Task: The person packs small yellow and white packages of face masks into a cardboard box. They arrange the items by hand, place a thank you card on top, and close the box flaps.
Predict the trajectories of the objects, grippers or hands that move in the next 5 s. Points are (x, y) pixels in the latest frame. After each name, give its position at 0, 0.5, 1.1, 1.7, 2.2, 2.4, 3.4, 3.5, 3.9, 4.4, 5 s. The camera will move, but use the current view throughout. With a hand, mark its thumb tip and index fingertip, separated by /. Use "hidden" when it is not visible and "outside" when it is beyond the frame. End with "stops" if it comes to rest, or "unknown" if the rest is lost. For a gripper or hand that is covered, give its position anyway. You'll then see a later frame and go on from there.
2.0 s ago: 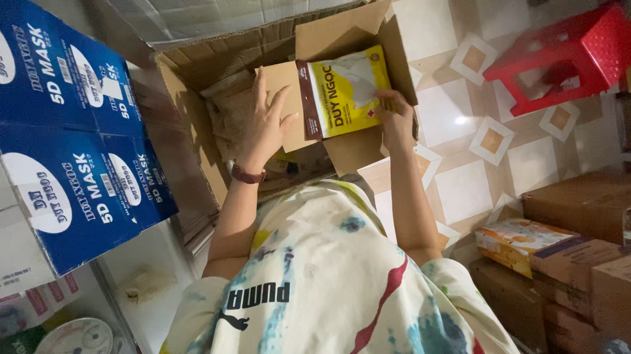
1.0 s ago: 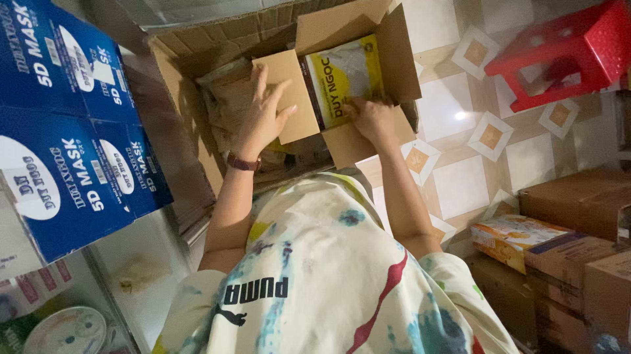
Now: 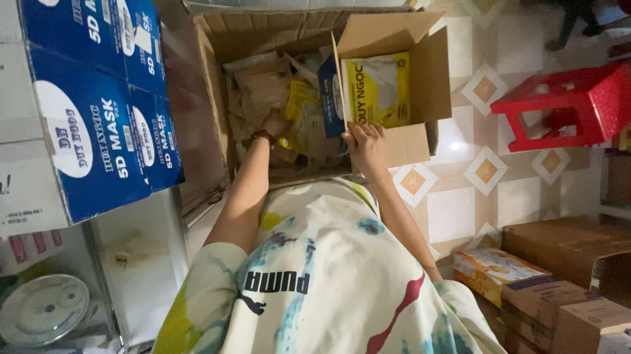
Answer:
yellow and white mask packet: (300, 116) (292, 109) (365, 57) (409, 93) (394, 89) (396, 90) (385, 92) stops
yellow and white mask packet: hidden hidden hidden hidden hidden hidden (301, 105) (301, 105) (300, 104) (295, 102) (260, 20)
left hand: (294, 117)/(287, 114) (286, 107)/(275, 104) (272, 74)/(272, 76) (327, 82)/(322, 49) (315, 86)/(320, 65) (314, 87)/(318, 67) (305, 88)/(301, 73) (299, 103)/(290, 88) (304, 109)/(295, 99) (292, 99)/(288, 92) (247, 58)/(243, 48)
right hand: (345, 133)/(349, 123) (341, 140)/(346, 124) (370, 124)/(360, 113) (418, 111)/(410, 104) (399, 103)/(392, 95) (395, 118)/(385, 119) (344, 141)/(352, 125) (346, 140)/(353, 125) (344, 141)/(352, 124) (343, 142)/(353, 124) (350, 138)/(354, 117)

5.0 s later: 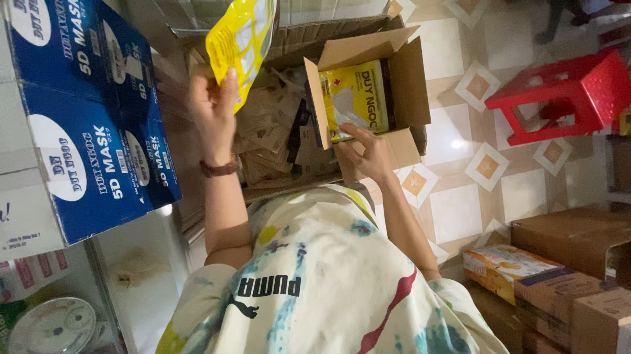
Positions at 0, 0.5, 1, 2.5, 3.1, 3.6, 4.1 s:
yellow and white mask packet: (242, 41) (397, 71) (423, 78) (367, 95) (351, 100) stops
left hand: (233, 77)/(229, 68) (377, 146)/(384, 120) (309, 98)/(307, 72) (303, 96)/(300, 74) (305, 128)/(302, 128) (299, 126)/(296, 126) (258, 91)/(263, 86)
right hand: (339, 145)/(342, 124) (379, 139)/(391, 115) (448, 96)/(469, 79) (369, 116)/(370, 107) (370, 124)/(368, 119) (333, 153)/(345, 140) (340, 152)/(348, 139)

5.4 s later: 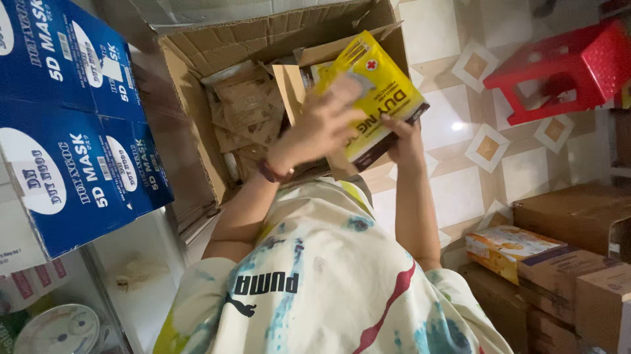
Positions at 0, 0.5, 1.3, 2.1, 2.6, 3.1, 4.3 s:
small white and blue mask box: (340, 103) (340, 103) (340, 103) (347, 94) (348, 94) (350, 89) (354, 109)
yellow and white mask packet: (369, 100) (365, 92) (342, 91) stops
left hand: (357, 132)/(362, 119) (287, 99)/(282, 64) (284, 100)/(280, 67) (287, 81)/(277, 52) (284, 103)/(285, 108) (289, 112)/(285, 117) (301, 105)/(317, 93)
right hand: (385, 119)/(389, 101) (384, 82)/(385, 81) (380, 76)/(383, 57) (391, 106)/(401, 85) (389, 110)/(399, 91) (388, 111)/(396, 92) (414, 96)/(404, 85)

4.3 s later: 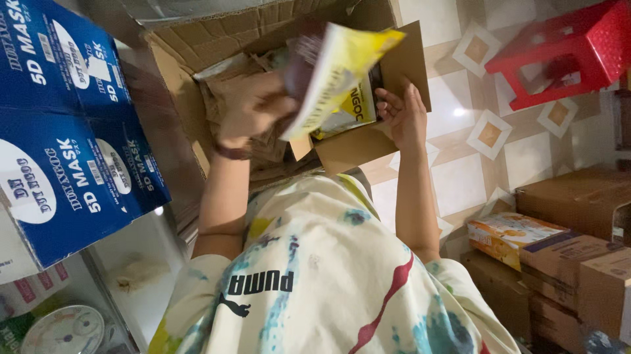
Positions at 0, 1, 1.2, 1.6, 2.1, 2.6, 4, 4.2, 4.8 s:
small white and blue mask box: (350, 103) (344, 101) (343, 100) (344, 98) (345, 90) (333, 91) (339, 88) stops
yellow and white mask packet: (330, 77) (346, 94) (340, 93) (342, 89) (350, 89) (341, 87) stops
left hand: (295, 102)/(311, 88) (315, 105)/(324, 103) (306, 121)/(307, 117) (325, 126)/(343, 101) (326, 81)/(335, 50) (283, 56)/(306, 43) (282, 97)/(296, 51) (305, 92)/(304, 32) (310, 74)/(267, 19)
right hand: (411, 87)/(402, 77) (365, 114)/(362, 79) (361, 108)/(359, 77) (357, 107)/(366, 69) (360, 117)/(360, 86) (377, 107)/(371, 98) (320, 128)/(305, 84) (341, 103)/(339, 65) (396, 151)/(383, 114)

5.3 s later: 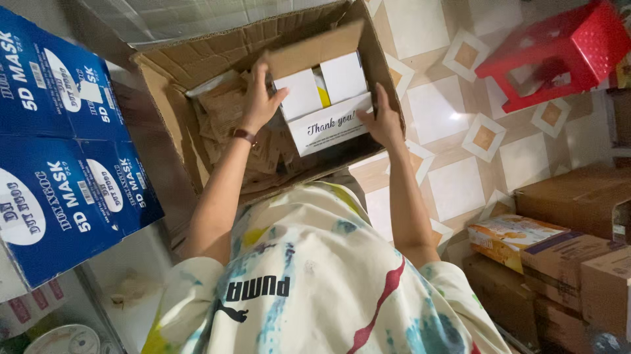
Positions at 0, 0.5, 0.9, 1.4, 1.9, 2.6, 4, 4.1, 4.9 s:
small white and blue mask box: (321, 96) (317, 100) (314, 107) outside outside outside hidden hidden outside
mask box with blue tape: (44, 216) (44, 216) (44, 216) (44, 216) (44, 216) (44, 216) (44, 216) (44, 216) (86, 181)
left hand: (291, 91)/(273, 62) (295, 112)/(270, 81) (293, 119)/(266, 74) outside outside outside (270, 258)/(282, 221) (208, 291)/(198, 254) outside
right hand: (360, 113)/(381, 85) (353, 106)/(362, 103) (348, 117)/(353, 107) outside outside outside (206, 96)/(193, 93) (170, 116)/(156, 115) (99, 203)/(103, 167)

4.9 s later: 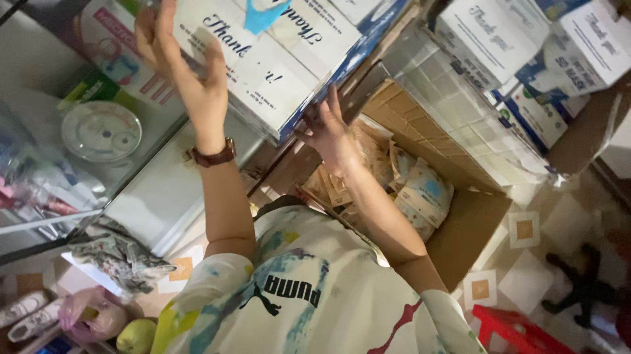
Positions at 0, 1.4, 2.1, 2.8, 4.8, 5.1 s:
mask box with blue tape: (271, 57) (446, 198) (423, 209) (427, 205) (487, 213) (401, 162)
left hand: (214, 44)/(172, 16) (431, 188)/(432, 179) (407, 226)/(439, 203) (463, 179)/(481, 151) unknown
right hand: (326, 103)/(333, 83) (480, 257)/(473, 235) (466, 232)/(477, 233) (454, 250)/(497, 240) (553, 295)/(539, 273) (473, 227)/(455, 209)

